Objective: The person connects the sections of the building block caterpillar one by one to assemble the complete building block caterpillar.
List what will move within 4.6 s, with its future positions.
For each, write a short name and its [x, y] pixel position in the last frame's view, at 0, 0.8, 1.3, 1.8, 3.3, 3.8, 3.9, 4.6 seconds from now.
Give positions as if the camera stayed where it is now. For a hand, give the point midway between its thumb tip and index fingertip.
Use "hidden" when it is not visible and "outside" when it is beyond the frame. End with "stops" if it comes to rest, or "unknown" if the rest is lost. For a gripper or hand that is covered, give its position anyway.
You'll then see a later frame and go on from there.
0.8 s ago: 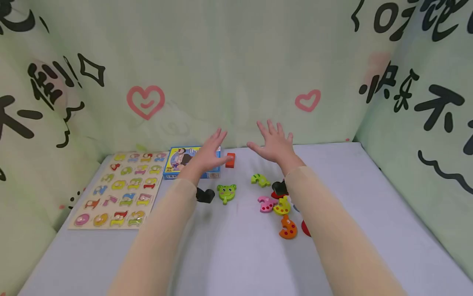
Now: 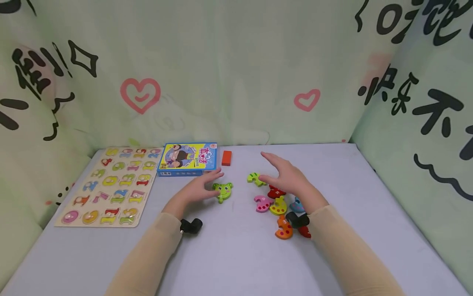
right hand: [265, 165] [281, 169] [287, 168] [293, 169] [309, 182] [307, 214] [307, 217] [305, 229]

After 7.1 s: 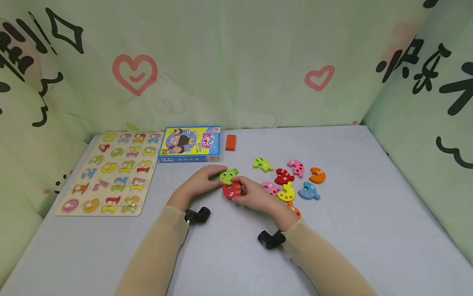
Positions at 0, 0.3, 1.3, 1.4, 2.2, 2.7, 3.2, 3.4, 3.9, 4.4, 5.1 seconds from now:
right hand: [237, 188] [237, 189] [236, 188] [236, 188] [237, 188] [237, 189] [237, 189] [248, 181] [292, 167] [293, 179] [292, 209]

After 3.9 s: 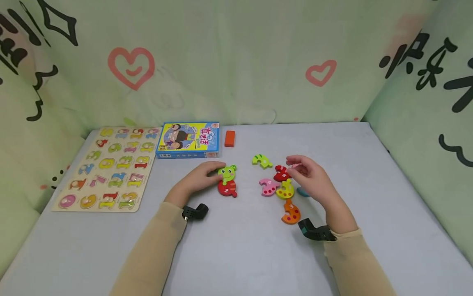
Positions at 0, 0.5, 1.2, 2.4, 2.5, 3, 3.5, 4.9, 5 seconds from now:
orange spotted caterpillar segment: [291, 214] [291, 214] [291, 214] [287, 216] [286, 216] [285, 215] [262, 198] [237, 195] [237, 194]
right hand: [291, 164] [292, 176] [290, 206] [287, 212] [288, 213] [286, 213] [264, 196] [242, 192] [242, 192]

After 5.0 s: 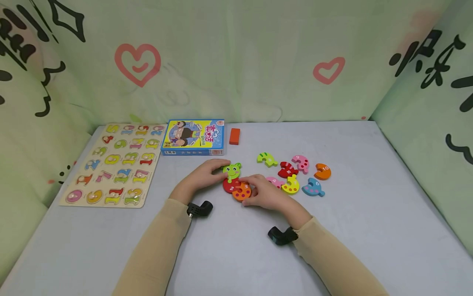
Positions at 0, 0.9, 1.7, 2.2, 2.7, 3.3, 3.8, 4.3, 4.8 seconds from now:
pink spotted caterpillar segment: [273, 183] [273, 183] [273, 183] [273, 186] [272, 186] [270, 186] [267, 185] [252, 178] [252, 182]
right hand: [246, 190] [280, 172] [280, 179] [275, 183] [273, 184] [273, 185] [270, 184] [254, 179] [253, 182]

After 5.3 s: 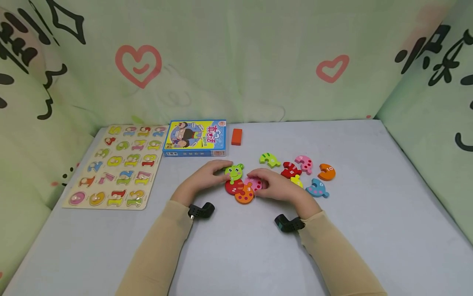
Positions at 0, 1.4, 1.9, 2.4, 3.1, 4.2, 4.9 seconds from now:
green striped caterpillar segment: [270, 160] [270, 160] [270, 160] [269, 159] [267, 165] [262, 173] [262, 175]
right hand: [256, 183] [305, 167] [282, 159] [273, 159] [268, 165] [263, 175] [263, 176]

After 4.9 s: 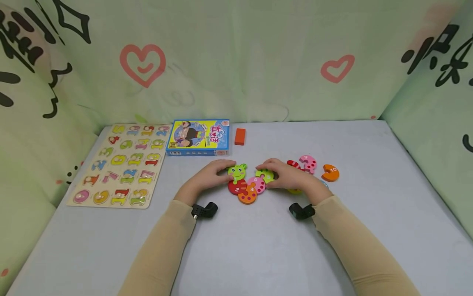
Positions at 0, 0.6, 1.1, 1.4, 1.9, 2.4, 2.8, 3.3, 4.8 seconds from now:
blue caterpillar segment: [319, 191] [319, 191] [319, 191] [319, 191] [319, 191] [321, 188] [319, 191] [315, 187] [280, 185]
right hand: [266, 177] [291, 167] [316, 163] [319, 162] [319, 168] [316, 185] [317, 188] [314, 186] [280, 182]

